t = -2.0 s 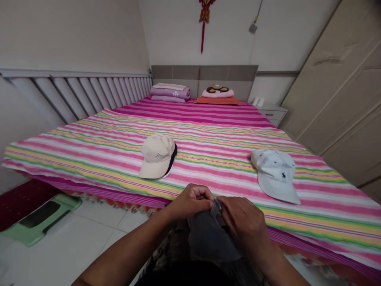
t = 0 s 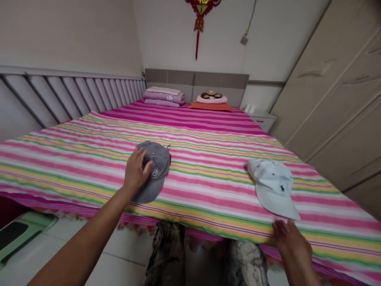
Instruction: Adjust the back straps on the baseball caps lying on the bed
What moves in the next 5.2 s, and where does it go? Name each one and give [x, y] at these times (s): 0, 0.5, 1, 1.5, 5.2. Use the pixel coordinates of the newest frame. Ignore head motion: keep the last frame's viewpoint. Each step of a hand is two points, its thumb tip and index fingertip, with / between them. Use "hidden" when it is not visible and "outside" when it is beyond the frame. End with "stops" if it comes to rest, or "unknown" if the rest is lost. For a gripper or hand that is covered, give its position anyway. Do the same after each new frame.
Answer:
white baseball cap with dark logo: [273, 185] [239, 190] [222, 256] outside [169, 163]
left hand: [153, 164]/[150, 154] [197, 185]/[206, 190] [192, 210]/[195, 207] [208, 234]/[211, 221] [166, 172]/[153, 156]
right hand: [281, 213]/[286, 218] [253, 213]/[249, 209] [240, 228]/[236, 223] [230, 232]/[229, 237] [171, 170]/[179, 158]

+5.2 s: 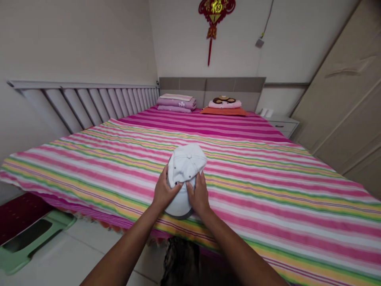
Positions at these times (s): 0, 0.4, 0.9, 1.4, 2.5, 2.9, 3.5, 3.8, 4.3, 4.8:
white baseball cap with dark logo: [185, 173] [181, 176] [181, 180] [181, 180] [183, 180] [185, 179] [234, 241] [225, 258] outside outside
left hand: [180, 183]/[167, 165] [176, 181]/[168, 170] [199, 264]/[202, 275] [200, 211]/[208, 242] [163, 201]/[161, 208] [169, 197]/[167, 193] [202, 273]/[211, 253] [187, 235]/[198, 221] [211, 265]/[218, 252] [236, 278]/[235, 258]
right hand: [186, 181]/[194, 167] [186, 185]/[191, 171] [214, 278]/[211, 281] [305, 236]/[276, 246] [210, 250]/[210, 250] [210, 248]/[211, 251] [251, 226]/[243, 218] [262, 257]/[241, 241] [283, 277]/[261, 264] outside

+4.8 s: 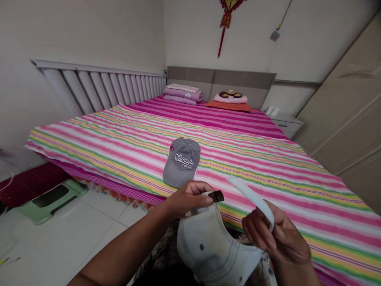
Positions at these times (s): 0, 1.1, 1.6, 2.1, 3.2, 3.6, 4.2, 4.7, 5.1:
white baseball cap with dark logo: [211, 248] [209, 247] [204, 248] [202, 255] [206, 257] [210, 259] [212, 258] [208, 257] [206, 261]
left hand: [213, 202]/[216, 198] [212, 200]/[214, 191] [207, 202]/[216, 195] [214, 214]/[219, 195] [217, 218]/[227, 191] [222, 221]/[235, 197] [230, 229]/[232, 204] [222, 216]/[223, 203] [226, 221]/[224, 207]
right hand: [278, 227]/[264, 223] [271, 222]/[264, 228] [256, 215]/[250, 219] [240, 214]/[237, 217] [224, 208]/[228, 223] [231, 212]/[237, 225] [232, 211]/[234, 222] [232, 213]/[232, 224] [228, 213]/[232, 225]

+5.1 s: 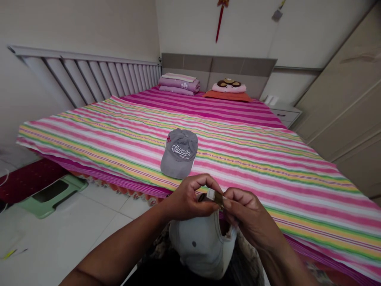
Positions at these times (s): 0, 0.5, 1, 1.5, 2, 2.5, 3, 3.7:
white baseball cap with dark logo: [202, 243] [202, 241] [201, 241] [201, 238] [201, 239] [203, 239] [212, 224] [225, 215]
left hand: [221, 206]/[220, 194] [219, 205]/[218, 192] [218, 206]/[218, 193] [200, 169]/[214, 194] [213, 204]/[213, 203] [212, 185]/[207, 194] [210, 169]/[205, 176] [199, 175]/[204, 180]
right hand: [223, 199]/[227, 209] [222, 196]/[224, 207] [221, 196]/[221, 205] [219, 194]/[222, 204] [221, 195]/[225, 205] [227, 186]/[220, 194] [245, 201]/[232, 198] [252, 172]/[240, 169]

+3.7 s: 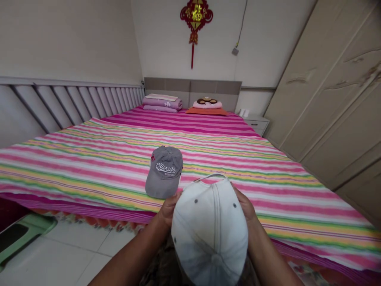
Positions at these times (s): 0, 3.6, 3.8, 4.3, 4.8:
white baseball cap with dark logo: [210, 232] [225, 222] [221, 218] [242, 193] [254, 176]
left hand: [183, 193]/[189, 198] [204, 203]/[213, 203] [202, 202]/[210, 202] [222, 178]/[227, 176] [246, 182]/[242, 174]

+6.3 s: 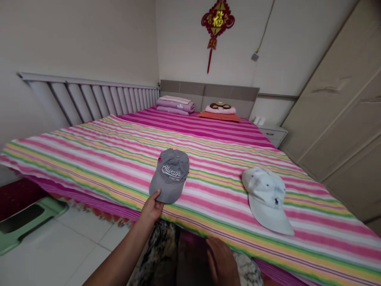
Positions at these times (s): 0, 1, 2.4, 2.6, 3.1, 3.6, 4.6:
gray baseball cap with white lettering: [170, 175] [160, 169] [210, 239] [209, 244] [205, 267] [199, 280] [198, 280]
left hand: [161, 192]/[160, 187] [148, 185]/[145, 183] [175, 192]/[189, 194] [181, 202]/[190, 197] [190, 213]/[193, 210] [202, 228]/[202, 223] [207, 228]/[207, 222]
right hand: [211, 252]/[207, 241] [209, 252]/[203, 245] [245, 232]/[240, 224] [247, 235]/[240, 229] [244, 256]/[239, 246] [251, 246]/[241, 242] [215, 233]/[216, 241]

